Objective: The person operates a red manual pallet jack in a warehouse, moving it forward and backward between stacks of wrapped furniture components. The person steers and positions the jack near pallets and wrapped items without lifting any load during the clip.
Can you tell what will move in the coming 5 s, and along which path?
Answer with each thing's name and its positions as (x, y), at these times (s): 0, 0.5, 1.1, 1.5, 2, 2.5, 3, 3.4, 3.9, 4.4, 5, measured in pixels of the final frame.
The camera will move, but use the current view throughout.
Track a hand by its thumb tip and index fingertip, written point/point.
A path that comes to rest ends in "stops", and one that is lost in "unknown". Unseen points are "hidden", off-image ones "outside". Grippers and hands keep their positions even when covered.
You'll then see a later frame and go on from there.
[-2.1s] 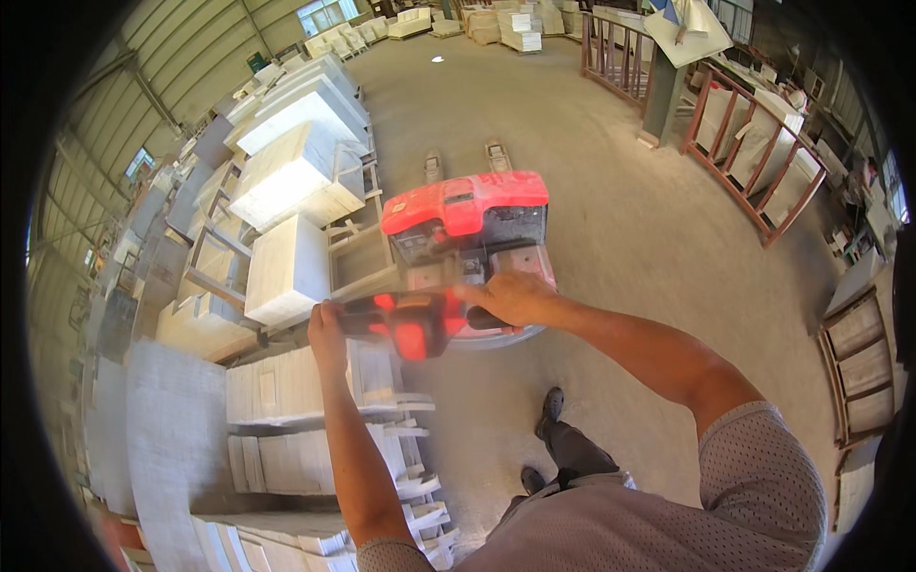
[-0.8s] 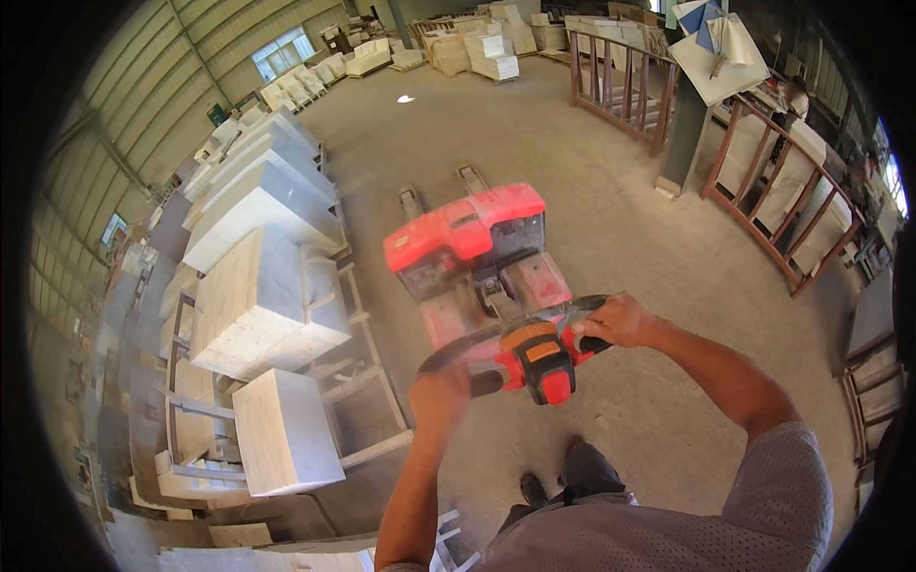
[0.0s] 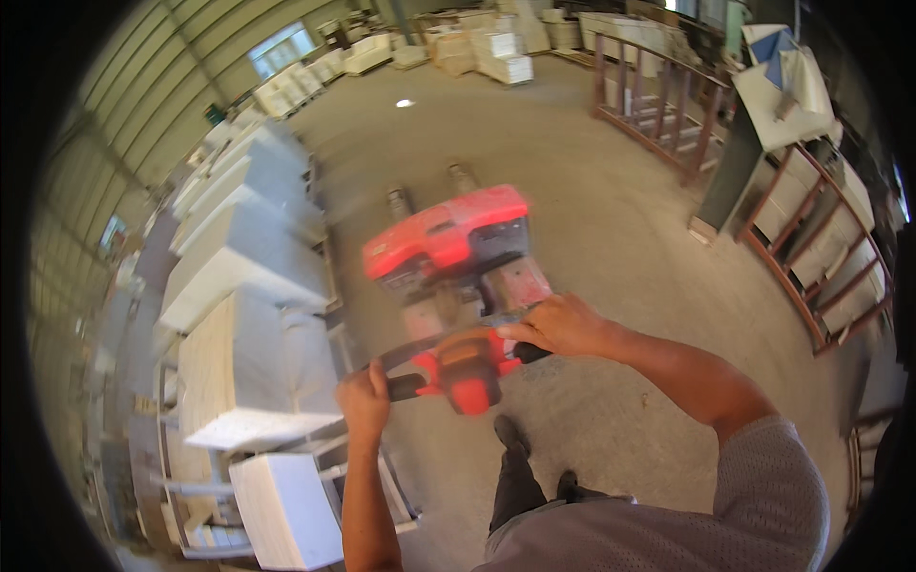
red pallet jack: (458, 272) (428, 169) (408, 111) (403, 90) (394, 73) (393, 61) (390, 54) (386, 50) (386, 44) (382, 43) (375, 43)
left hand: (375, 362)/(377, 385) (359, 231)/(361, 252) (361, 152)/(362, 169) (370, 116)/(369, 129) (374, 92)/(373, 101) (366, 79)/(366, 88) (373, 68)/(371, 76) (377, 58)/(376, 64) (375, 54)/(374, 59) (373, 50)/(373, 54) (368, 48)/(368, 52)
right hand: (506, 340)/(529, 338) (452, 198)/(478, 213) (428, 128)/(449, 141) (426, 97)/(438, 106) (419, 74)/(428, 82) (403, 62)/(413, 69) (404, 52)/(412, 58) (405, 48)/(412, 53) (399, 41)/(407, 46) (396, 40)/(402, 43) (389, 40)/(395, 43)

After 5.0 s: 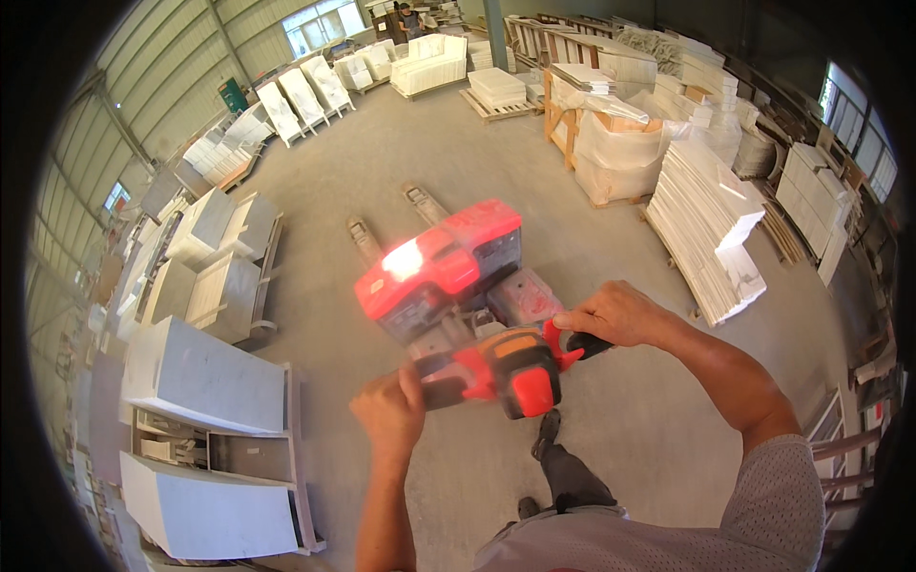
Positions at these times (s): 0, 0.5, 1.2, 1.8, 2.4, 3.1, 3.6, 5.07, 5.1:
red pallet jack: (455, 295) (430, 179) (383, 132) (366, 112) (337, 108) (324, 100) (313, 103) (300, 104) (300, 104)
left hand: (408, 361)/(406, 390) (415, 238)/(419, 259) (391, 154)/(389, 168) (346, 144)/(347, 153) (312, 135)/(314, 143) (301, 122)/(303, 130) (284, 128)/(286, 134) (258, 123)/(260, 128) (258, 123)/(259, 128)
right hand: (559, 322)/(580, 334) (517, 195)/(527, 206) (446, 125)/(458, 131) (390, 115)/(406, 120) (350, 110)/(366, 116) (330, 100)/(342, 105) (312, 106)/(325, 109) (275, 110)/(282, 114) (273, 111)/(279, 115)

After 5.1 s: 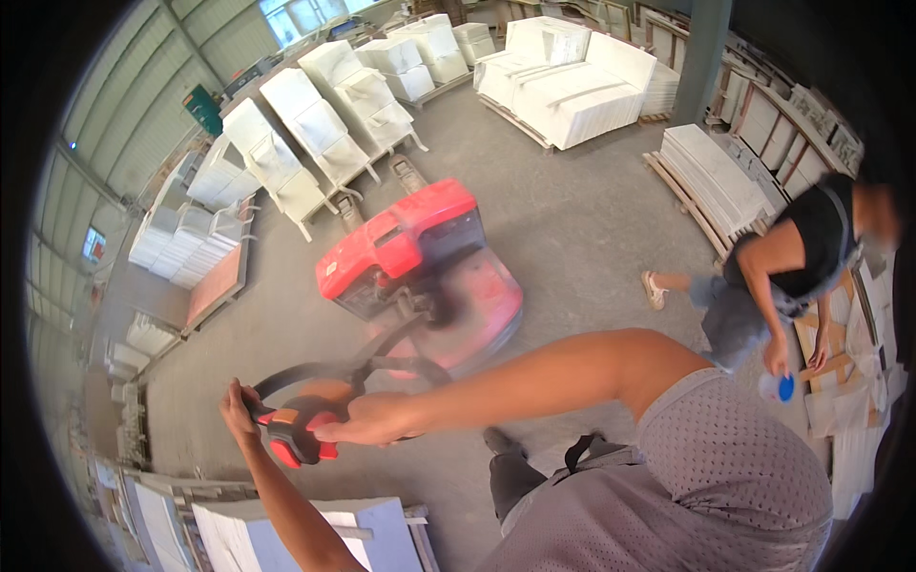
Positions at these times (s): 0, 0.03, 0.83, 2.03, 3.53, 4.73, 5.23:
red pallet jack: (412, 277) (407, 276) (382, 257) (356, 244) (435, 94) (472, 68) (439, 80)
left hand: (236, 384)/(256, 405) (229, 373)/(249, 393) (211, 307)/(227, 324) (235, 248)/(249, 264) (473, 153)/(454, 162) (583, 88)/(568, 102) (551, 77)/(540, 95)
right hand: (331, 443)/(390, 451) (314, 434)/(369, 446) (256, 352)/(289, 397) (259, 301)/(273, 341) (541, 113)/(552, 111) (565, 59)/(569, 58) (536, 53)/(541, 55)

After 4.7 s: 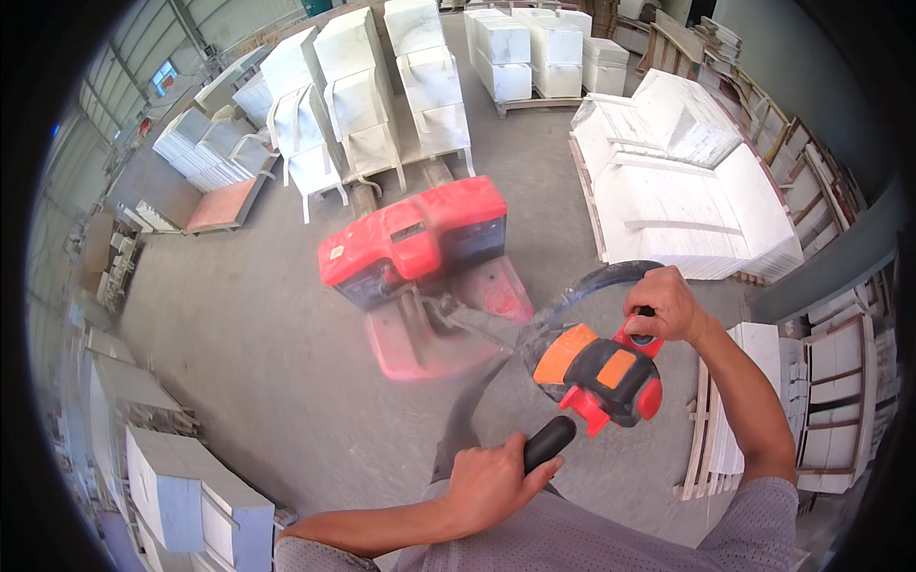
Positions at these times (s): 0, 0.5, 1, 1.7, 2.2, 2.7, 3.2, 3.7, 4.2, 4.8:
red pallet jack: (424, 272) (382, 244) (412, 260) (428, 250) (412, 240) (359, 183) (353, 179) (330, 180) (334, 176) (321, 178)
left hand: (557, 462)/(515, 458) (535, 396)/(499, 399) (500, 403)/(485, 416) (380, 379)/(386, 393) (367, 347)/(371, 359) (302, 325)/(297, 320) (231, 296)/(237, 287) (214, 258)/(223, 250) (228, 235)/(235, 228) (226, 227)/(236, 223)
right hand: (620, 331)/(638, 314) (592, 263)/(605, 259) (572, 318)/(588, 310) (487, 373)/(504, 354) (451, 353)/(469, 340) (408, 319)/(436, 316) (274, 320)/(305, 348) (229, 303)/(248, 330) (249, 292)/(275, 272) (252, 291)/(274, 255)

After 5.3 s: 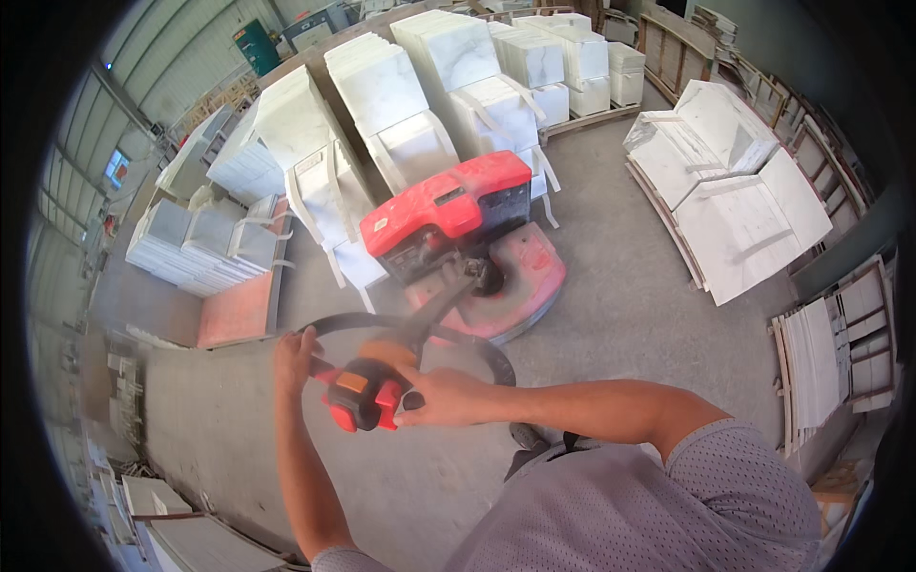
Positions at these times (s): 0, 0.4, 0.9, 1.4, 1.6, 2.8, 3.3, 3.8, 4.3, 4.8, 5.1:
red pallet jack: (464, 243) (459, 243) (461, 250) (471, 251) (469, 255) (406, 347) (425, 338) (444, 322) (477, 286) (480, 284) (462, 277)
left hand: (309, 332)/(312, 349) (296, 322)/(305, 344) (296, 316)/(302, 336) (291, 317)/(301, 346) (295, 325)/(304, 351) (347, 351)/(351, 362) (357, 366)/(364, 374) (362, 379)/(364, 387) (346, 400)/(348, 410) (341, 411)/(346, 424) (334, 405)/(340, 418)
right hand: (400, 422)/(403, 361) (385, 423)/(402, 364) (377, 405)/(399, 368) (374, 411)/(392, 370) (379, 416)/(395, 376) (426, 424)/(426, 389) (437, 437)/(448, 417) (443, 448)/(454, 428) (438, 460)/(446, 444) (442, 471)/(449, 456) (436, 471)/(445, 451)

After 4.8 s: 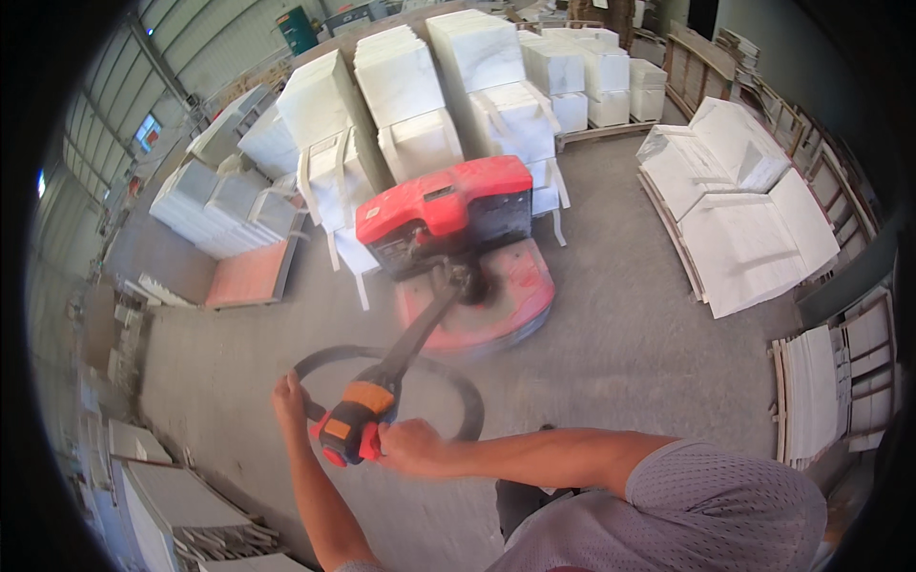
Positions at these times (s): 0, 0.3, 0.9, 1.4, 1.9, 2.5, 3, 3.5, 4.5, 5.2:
red pallet jack: (455, 243) (432, 232) (409, 237) (398, 300) (407, 300) (422, 282) (438, 264) (380, 307) (532, 295) (501, 119)
pallet with three rows of strapped white slabs: (415, 134) (415, 134) (415, 134) (349, 165) (363, 161) (399, 106) (420, 85) (357, 93) (468, 13) outside
left hand: (291, 372)/(297, 387) (281, 365)/(288, 380) (275, 374)/(289, 396) (294, 417)/(302, 431) (310, 456)/(299, 443) (261, 503)/(284, 523) (255, 505)/(277, 522) (279, 532)/(289, 541) outside unknown
right hand: (382, 456)/(393, 439) (369, 456)/(385, 434) (369, 466)/(388, 441) (407, 509)/(421, 479) (416, 537)/(421, 511) outside/(408, 563) outside/(415, 566) outside outside unknown

